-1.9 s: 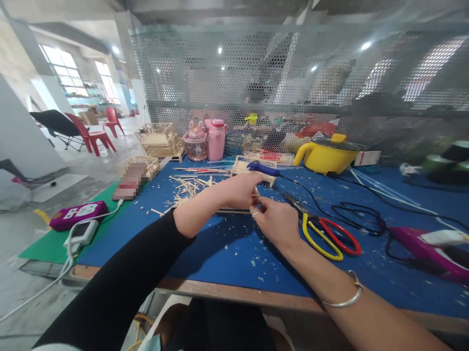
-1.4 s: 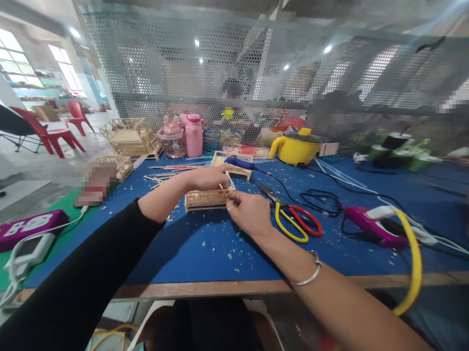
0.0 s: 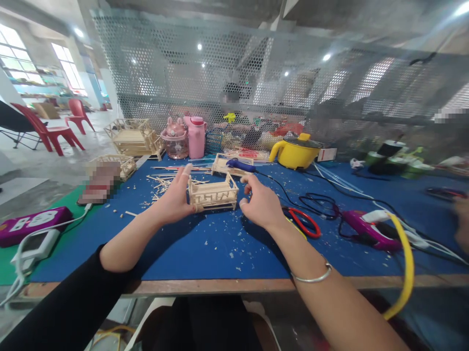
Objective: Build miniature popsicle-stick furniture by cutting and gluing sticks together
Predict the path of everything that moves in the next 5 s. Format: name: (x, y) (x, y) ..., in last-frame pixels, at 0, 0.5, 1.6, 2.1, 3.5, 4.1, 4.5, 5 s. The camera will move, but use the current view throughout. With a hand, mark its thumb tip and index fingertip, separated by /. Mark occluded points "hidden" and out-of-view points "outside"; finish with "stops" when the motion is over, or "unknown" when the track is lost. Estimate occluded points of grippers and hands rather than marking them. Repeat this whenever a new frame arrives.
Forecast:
miniature stick bench with railing: (213, 194) (218, 186) (196, 205) (199, 204) hidden (220, 191) stops
left hand: (200, 207)/(193, 166) (196, 178)/(189, 156) (182, 224)/(149, 191) (188, 228)/(147, 187) unknown
right hand: (244, 200)/(237, 181) (242, 192)/(235, 181) (225, 211)/(218, 180) (230, 208)/(222, 179) (245, 189)/(245, 189) (244, 186)/(246, 187) (247, 179)/(250, 178) (241, 188)/(244, 189)

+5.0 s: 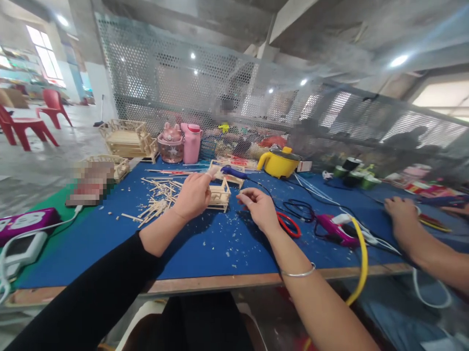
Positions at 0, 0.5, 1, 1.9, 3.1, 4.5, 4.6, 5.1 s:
miniature stick bench with railing: (216, 196) (218, 196) (219, 195) (217, 199) (215, 202) (210, 200) (207, 199) (211, 203)
left hand: (205, 189)/(217, 170) (208, 194)/(222, 172) (215, 200)/(232, 177) (224, 196)/(236, 179) (225, 197)/(233, 171) (203, 183)/(208, 167) (200, 181)/(198, 167) (200, 182)/(197, 175)
right hand: (237, 193)/(238, 194) (224, 200)/(223, 203) (226, 200)/(223, 202) (231, 203)/(234, 204) (229, 202)/(227, 174) (219, 204)/(211, 183) (220, 205)/(211, 188) (222, 207)/(216, 193)

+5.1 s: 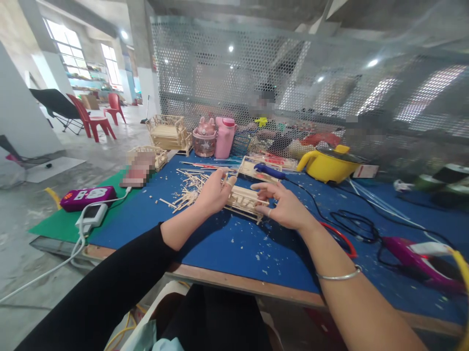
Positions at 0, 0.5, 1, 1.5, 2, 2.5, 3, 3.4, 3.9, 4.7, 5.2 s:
left hand: (233, 178)/(230, 170) (231, 178)/(228, 172) (232, 180)/(229, 173) (230, 181)/(230, 174) (231, 181)/(230, 175) (225, 170)/(225, 177) (232, 175)/(231, 178) (232, 174)/(235, 178) (233, 181)/(236, 174) (232, 184)/(237, 168) (243, 212)/(260, 182)
right hand: (254, 207)/(250, 192) (255, 209)/(250, 186) (257, 210)/(250, 181) (256, 210)/(251, 178) (257, 210)/(250, 179) (258, 210)/(250, 178) (258, 208)/(250, 178) (257, 210)/(250, 179) (258, 210)/(250, 178) (258, 210)/(249, 178) (257, 210)/(249, 183)

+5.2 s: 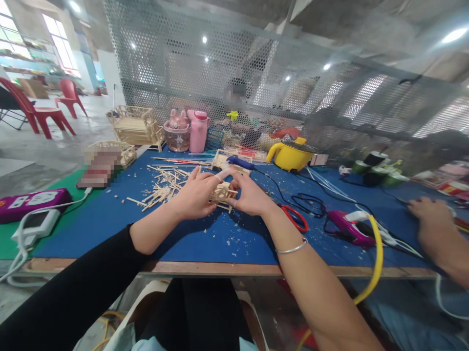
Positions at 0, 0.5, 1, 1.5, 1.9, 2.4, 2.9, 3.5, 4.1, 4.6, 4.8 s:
miniature stick bench with railing: (220, 194) (213, 190) (212, 191) (212, 190) (213, 190) (213, 189) (214, 187) (214, 186) (218, 187) stops
left hand: (214, 202)/(229, 172) (199, 196)/(196, 160) (214, 229)/(214, 219) (222, 219)/(222, 219) (209, 207)/(208, 197) (226, 218)/(224, 221) (232, 200)/(230, 210) (234, 204)/(231, 218) (201, 166)/(207, 172) (200, 174)/(198, 162) (208, 191)/(217, 160)
right hand: (228, 199)/(220, 174) (230, 199)/(221, 169) (229, 199)/(221, 169) (229, 199)/(217, 169) (230, 196)/(213, 172) (231, 200)/(215, 174) (229, 203)/(218, 172) (235, 204)/(236, 206) (237, 194)/(239, 196) (235, 191)/(233, 194) (234, 191)/(232, 195)

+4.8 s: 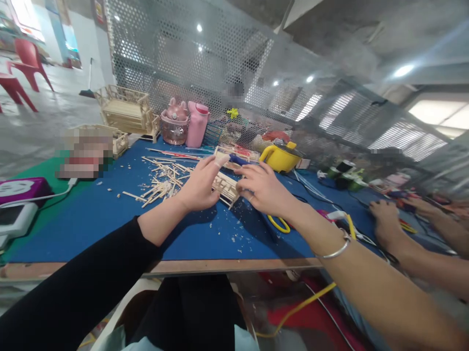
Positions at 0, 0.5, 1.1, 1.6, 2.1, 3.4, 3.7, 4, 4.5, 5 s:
miniature stick bench with railing: (226, 186) (229, 186) (229, 191) (229, 192) (230, 193) (237, 192) (237, 192) (237, 191) (227, 184) (222, 182)
left hand: (215, 189)/(227, 157) (235, 198)/(239, 168) (220, 191)/(245, 163) (230, 195)/(250, 162) (230, 192)/(251, 163) (233, 193)/(251, 165) (235, 193)/(251, 163) (233, 193)/(250, 164) (215, 167)/(224, 141) (201, 182)/(203, 159)
right hand: (242, 190)/(240, 193) (242, 190)/(242, 193) (239, 187)/(235, 191) (238, 189)/(237, 194) (239, 189)/(236, 192) (241, 195)/(243, 175) (239, 194)/(243, 173) (238, 193)/(242, 175) (239, 191)/(241, 175) (235, 193)/(236, 178)

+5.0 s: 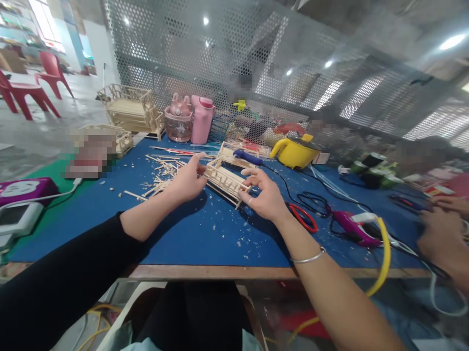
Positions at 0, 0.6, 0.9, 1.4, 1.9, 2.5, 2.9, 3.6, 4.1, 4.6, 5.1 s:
miniature stick bench with railing: (226, 180) (225, 182) (225, 182) (226, 183) (236, 190) (238, 185) (233, 183) (229, 183) stops
blue hot glue gun: (248, 157) (248, 157) (248, 157) (248, 157) (248, 157) (248, 157) (244, 153) (252, 149) (254, 145) (255, 149) (286, 143)
left hand: (203, 180)/(206, 156) (204, 182)/(205, 157) (204, 183)/(206, 157) (204, 182)/(206, 158) (237, 188)/(235, 186) (229, 170)/(227, 173) (211, 163)/(216, 164) (211, 169)/(211, 178) (206, 163)/(204, 172) stops
right hand: (241, 192)/(241, 175) (239, 192)/(239, 175) (239, 193)/(240, 176) (239, 192)/(240, 177) (238, 189)/(243, 167) (257, 179)/(257, 157) (239, 156)/(244, 150) (246, 155)/(247, 148) (253, 150)/(250, 145) (249, 157)/(250, 149) (281, 148)/(275, 158)

